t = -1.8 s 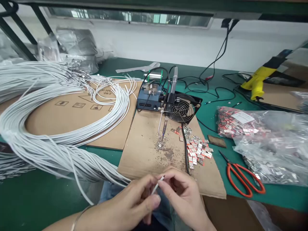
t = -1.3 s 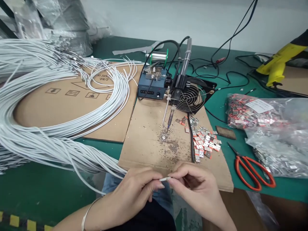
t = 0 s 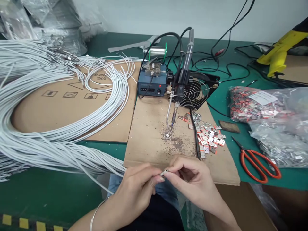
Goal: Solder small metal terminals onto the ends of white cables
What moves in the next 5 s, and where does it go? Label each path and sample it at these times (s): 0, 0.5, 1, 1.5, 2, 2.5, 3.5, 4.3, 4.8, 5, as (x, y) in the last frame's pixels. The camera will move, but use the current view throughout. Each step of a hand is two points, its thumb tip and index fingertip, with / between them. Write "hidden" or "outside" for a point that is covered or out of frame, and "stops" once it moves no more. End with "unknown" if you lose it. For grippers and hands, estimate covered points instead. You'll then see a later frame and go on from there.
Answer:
white cable: (163, 174) (161, 174) (158, 175) (166, 186) (168, 178) (168, 180) (171, 181) (134, 178) (138, 156) (141, 154)
small metal terminal: hidden hidden hidden hidden hidden hidden hidden (196, 119) (184, 132) (172, 132)
left hand: (158, 177)/(164, 182) (156, 176)/(161, 186) (164, 176)/(162, 191) (166, 184)/(163, 202) (170, 180)/(166, 190) (169, 183)/(165, 196) (175, 184)/(168, 198) (152, 157)/(145, 159) (164, 135)/(164, 138) (168, 134)/(168, 136)
right hand: (163, 172)/(170, 184) (163, 172)/(173, 189) (169, 182)/(164, 175) (167, 188)/(172, 198) (166, 182)/(167, 175) (169, 181)/(178, 192) (174, 180)/(176, 193) (197, 119)/(197, 122) (183, 133)/(187, 136) (171, 132)/(172, 134)

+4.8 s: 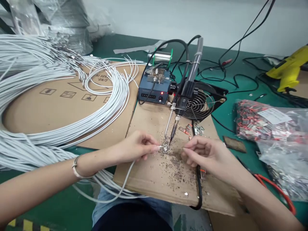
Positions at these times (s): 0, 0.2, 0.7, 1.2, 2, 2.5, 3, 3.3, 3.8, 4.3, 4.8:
white cable: (129, 172) (132, 170) (137, 168) (137, 168) (138, 167) (137, 167) (138, 168) (139, 166) (138, 168) stops
small metal terminal: (183, 149) (169, 147) (170, 145) stops
left hand: (161, 150)/(160, 153) (165, 149)/(165, 151) (165, 148)/(166, 151) (166, 146)/(165, 150) (167, 147)/(165, 149) (166, 147)/(167, 148) (166, 147)/(167, 148) (167, 146)/(166, 148) (166, 147)/(167, 148) (168, 147)/(163, 151) (167, 147)/(162, 151)
right hand: (182, 150)/(186, 153) (169, 148)/(169, 149) (169, 145)/(170, 147) stops

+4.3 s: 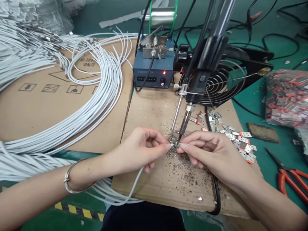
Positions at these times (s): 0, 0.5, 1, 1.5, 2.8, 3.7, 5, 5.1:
white cable: (138, 178) (136, 180) (137, 181) (136, 181) (135, 183) (137, 183) (135, 188) (135, 188)
small metal terminal: (178, 145) (177, 144) (177, 145) (177, 145) (178, 145) (177, 146) (176, 158) (176, 158)
left hand: (175, 148)/(168, 154) (174, 148)/(168, 154) (172, 149)/(169, 155) (171, 149)/(168, 155) (173, 150)/(171, 154) (175, 150)/(169, 154) (175, 159)/(172, 166) (175, 160)/(173, 167)
right hand: (178, 146)/(178, 147) (179, 146)/(180, 147) (179, 149)/(180, 148) (178, 150)/(180, 148) (179, 148)/(180, 149) (176, 150)/(180, 151) (185, 161)/(175, 158) (186, 162)/(176, 160)

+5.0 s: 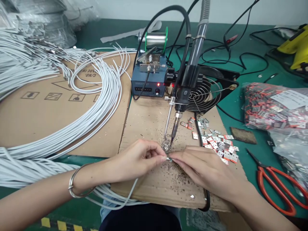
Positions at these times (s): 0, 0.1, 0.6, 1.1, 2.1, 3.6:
small metal terminal: (170, 159) (170, 159) (170, 157) (171, 149) (172, 149) (173, 154)
left hand: (168, 159)/(167, 166) (169, 160)/(167, 166) (171, 161)/(168, 165) (168, 153)/(165, 158) (168, 152)/(166, 156) (168, 156)/(167, 160)
right hand: (178, 161)/(169, 159) (178, 162)/(171, 161) (176, 160)/(170, 161) (169, 151)/(172, 152) (171, 151)/(170, 150) (174, 157)/(170, 157)

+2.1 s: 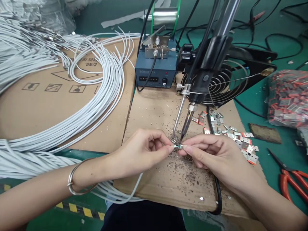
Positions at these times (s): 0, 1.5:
right hand: (180, 150)/(179, 149) (183, 157)/(179, 156)

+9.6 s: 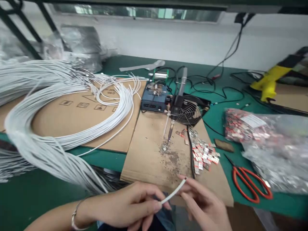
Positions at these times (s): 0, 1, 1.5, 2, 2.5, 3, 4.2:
white cable: (172, 194) (162, 194) (164, 195) (164, 196) (167, 198) (167, 191) (169, 192)
left hand: (166, 204)/(168, 215) (164, 193)/(160, 203) (164, 194)/(163, 209) (165, 194)/(163, 207) (169, 195)/(162, 214) (167, 195)/(164, 203) (171, 194)/(165, 204)

